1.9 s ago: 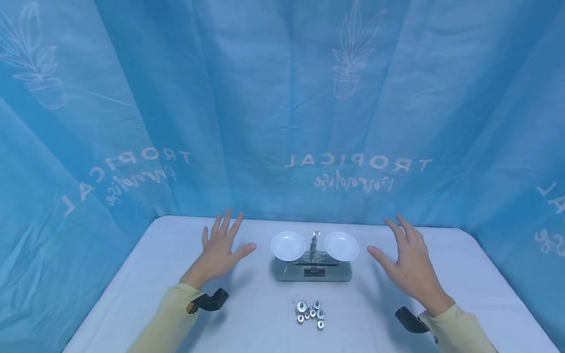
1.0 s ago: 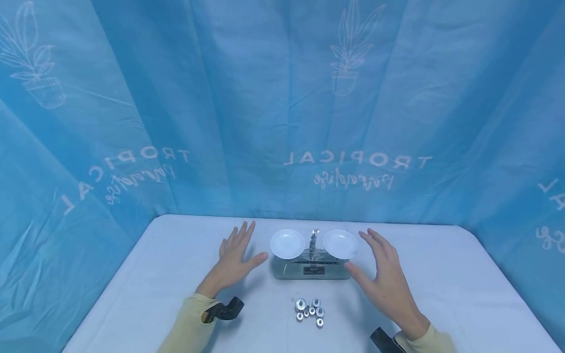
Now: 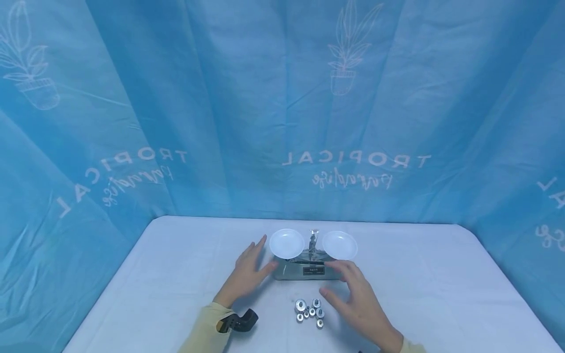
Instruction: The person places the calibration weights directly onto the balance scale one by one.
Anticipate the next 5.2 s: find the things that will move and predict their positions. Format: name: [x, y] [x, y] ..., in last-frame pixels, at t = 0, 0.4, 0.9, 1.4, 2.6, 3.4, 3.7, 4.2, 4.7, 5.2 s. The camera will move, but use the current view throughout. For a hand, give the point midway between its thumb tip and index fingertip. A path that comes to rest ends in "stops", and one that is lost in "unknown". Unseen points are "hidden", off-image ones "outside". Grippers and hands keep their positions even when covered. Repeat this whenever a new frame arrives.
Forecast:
medium silver calibration weight: [316, 304] [316, 304] [316, 304] [315, 304] [315, 302] [316, 291] [318, 284] [324, 267] [327, 255] [331, 245]
left hand: [272, 250] [275, 251] [280, 257] [284, 261] stops
right hand: [324, 276] [317, 288] [315, 297] [313, 300] [316, 296] [319, 288] [321, 281] [325, 266] [330, 251] [336, 242]

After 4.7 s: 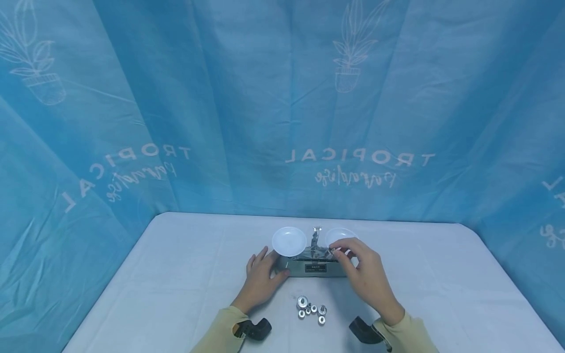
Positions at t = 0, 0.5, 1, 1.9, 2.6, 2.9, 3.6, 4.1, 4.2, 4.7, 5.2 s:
medium silver calibration weight: [330, 253] [334, 243] [337, 237] [344, 233] stops
right hand: [333, 249] [338, 239] [340, 234] [348, 229] [349, 231] [348, 232] [348, 229] [345, 230] [344, 231] [333, 244] [324, 263]

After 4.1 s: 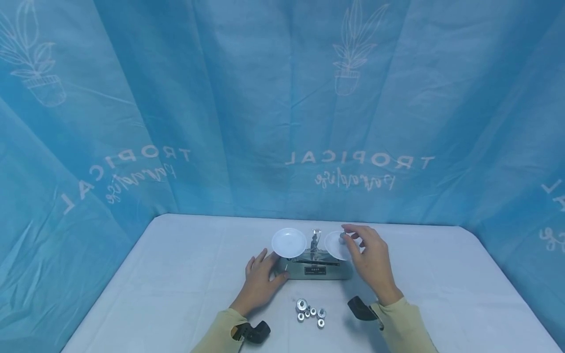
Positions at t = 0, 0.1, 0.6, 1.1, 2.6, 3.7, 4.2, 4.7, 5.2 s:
right hand: [345, 232] [344, 233] [332, 246] [323, 265] [318, 301] [321, 314] [320, 313] [321, 310] [322, 306]

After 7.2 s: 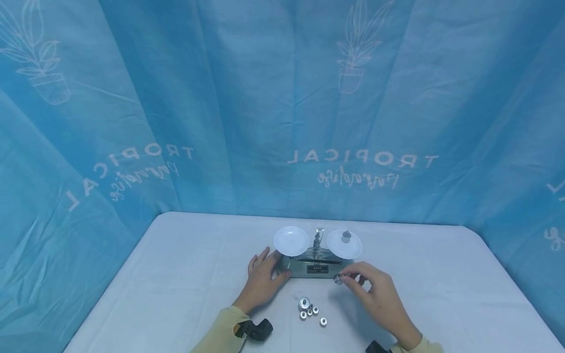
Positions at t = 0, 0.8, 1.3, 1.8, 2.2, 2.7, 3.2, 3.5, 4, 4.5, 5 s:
medium silver calibration weight: [338, 279] [345, 270] [350, 263] [352, 258] [351, 254] [353, 250] [353, 246] stops
right hand: [341, 276] [348, 266] [355, 259] [357, 252] [358, 248] [358, 247] [358, 244] [358, 242] [358, 240] [361, 239] [357, 250]

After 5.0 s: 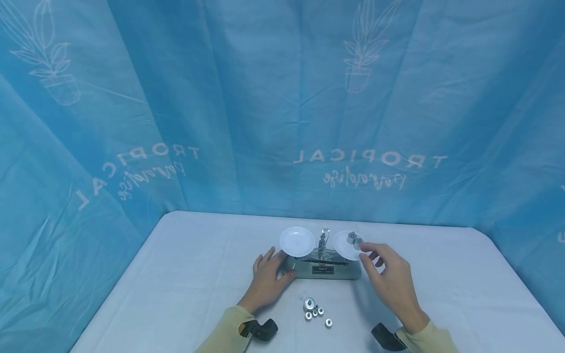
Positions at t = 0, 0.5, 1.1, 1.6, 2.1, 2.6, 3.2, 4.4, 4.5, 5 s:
right hand: [363, 251] [355, 262] [344, 283] [339, 297] [334, 305] [328, 314] [327, 321] stops

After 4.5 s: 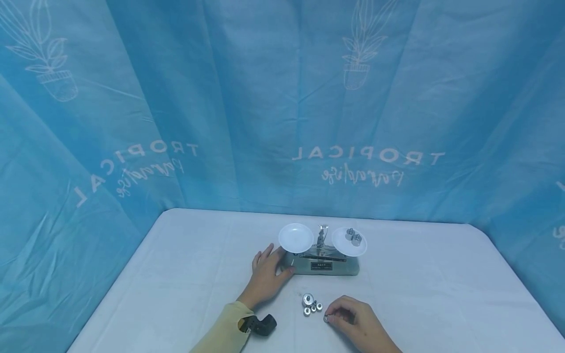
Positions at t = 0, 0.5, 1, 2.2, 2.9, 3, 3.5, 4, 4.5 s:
small silver calibration weight: [327, 319] [327, 318] [328, 314] [333, 297] [338, 286] [339, 283] [343, 273] [345, 265] [348, 259]
right hand: [326, 315] [327, 314] [328, 310] [336, 296] [341, 284] [342, 281] [345, 272] [348, 264] [351, 259]

